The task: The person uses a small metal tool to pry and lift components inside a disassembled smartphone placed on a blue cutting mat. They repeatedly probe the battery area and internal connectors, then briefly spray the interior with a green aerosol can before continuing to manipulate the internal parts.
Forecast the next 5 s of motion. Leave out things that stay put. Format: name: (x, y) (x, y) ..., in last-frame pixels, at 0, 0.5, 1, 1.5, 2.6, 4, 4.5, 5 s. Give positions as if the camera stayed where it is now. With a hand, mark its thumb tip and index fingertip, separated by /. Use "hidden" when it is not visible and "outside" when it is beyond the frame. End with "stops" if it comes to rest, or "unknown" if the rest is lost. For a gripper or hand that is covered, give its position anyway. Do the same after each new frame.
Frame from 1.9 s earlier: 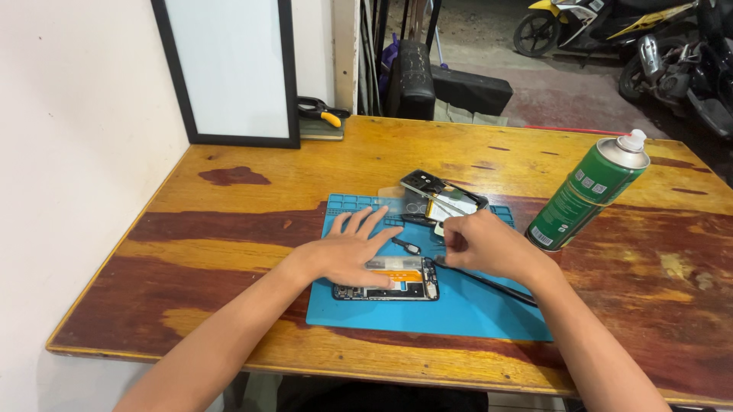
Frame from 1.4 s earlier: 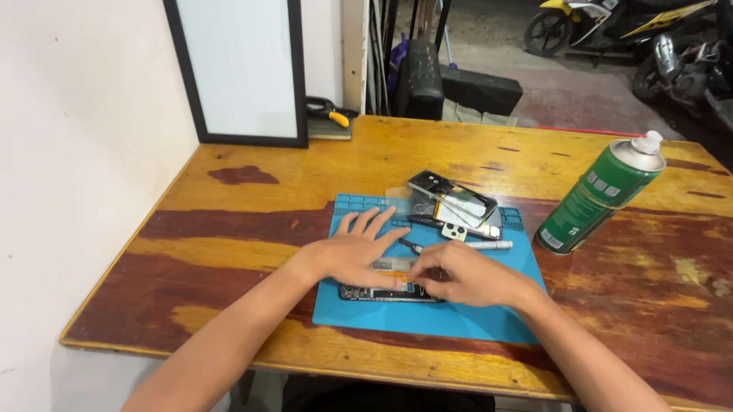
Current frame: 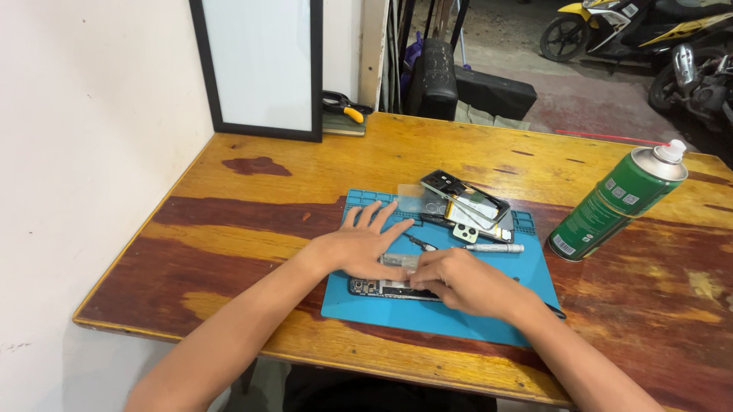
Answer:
right hand: (422, 289)/(413, 285) (413, 288)/(399, 283) (425, 286)/(397, 280) (428, 283)/(405, 280) stops

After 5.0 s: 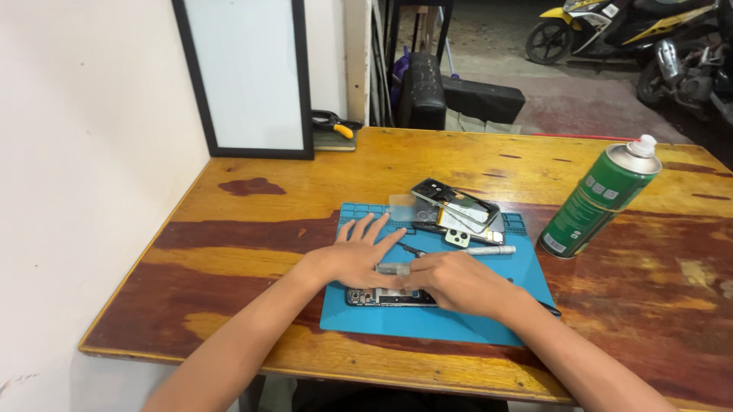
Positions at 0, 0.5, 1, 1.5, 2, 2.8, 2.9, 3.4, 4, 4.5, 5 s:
right hand: (422, 291)/(399, 285) (423, 293)/(396, 287) (422, 294)/(402, 294) (419, 294)/(408, 291) (421, 297)/(411, 295) (423, 295)/(407, 292) (423, 293)/(406, 289) (431, 294)/(411, 294) (418, 290)/(402, 287) (421, 291)/(406, 290) (428, 295)/(407, 290)

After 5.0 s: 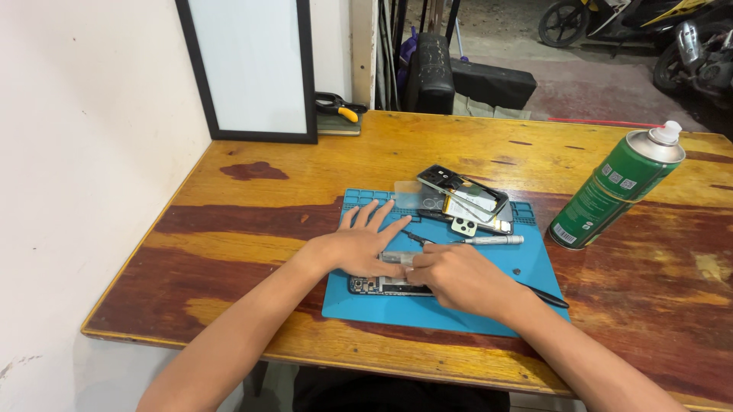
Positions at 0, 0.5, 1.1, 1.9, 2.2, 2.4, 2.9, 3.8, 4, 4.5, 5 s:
right hand: (433, 285)/(411, 280) (431, 283)/(412, 278) (434, 289)/(406, 278) (426, 289)/(408, 280) (428, 290)/(410, 285) (418, 290)/(401, 281) (418, 287)/(406, 280) (424, 287)/(411, 282) (415, 287)/(405, 279) (423, 286)/(408, 279) (411, 284)/(397, 273)

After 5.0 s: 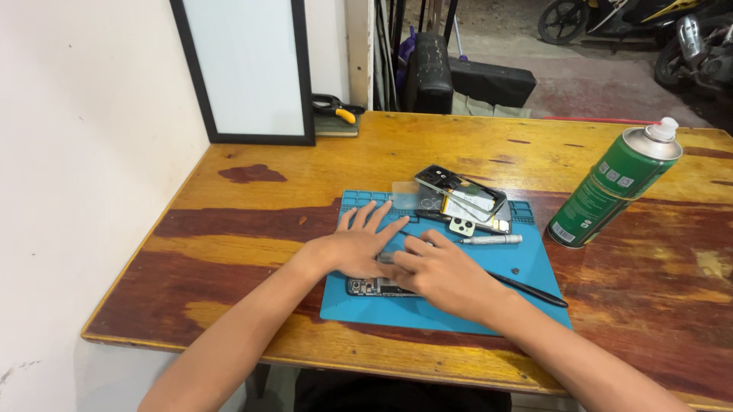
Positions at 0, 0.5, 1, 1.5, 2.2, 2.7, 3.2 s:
right hand: (409, 286)/(396, 275) (417, 285)/(400, 282) (421, 285)/(405, 285) (442, 249)/(429, 241) (434, 260)/(440, 255) (416, 287)/(465, 311) (414, 287)/(465, 306)

